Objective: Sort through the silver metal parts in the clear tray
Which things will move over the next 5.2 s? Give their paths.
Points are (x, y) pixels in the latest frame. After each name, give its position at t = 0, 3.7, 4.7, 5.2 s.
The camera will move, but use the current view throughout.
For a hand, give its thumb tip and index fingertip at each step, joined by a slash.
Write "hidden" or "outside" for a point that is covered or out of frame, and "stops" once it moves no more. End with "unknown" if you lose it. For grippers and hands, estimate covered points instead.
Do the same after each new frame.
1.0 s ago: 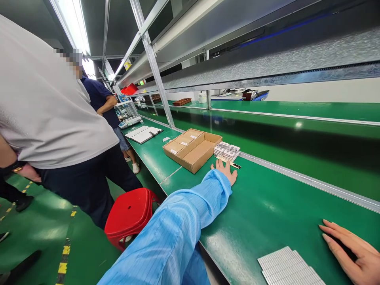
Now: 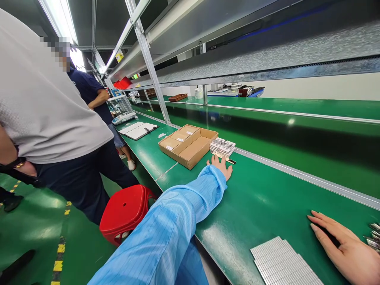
loose pile of silver metal parts: (375, 237) (375, 237) (372, 253) (374, 256)
right hand: (314, 230)/(307, 220) outside outside outside

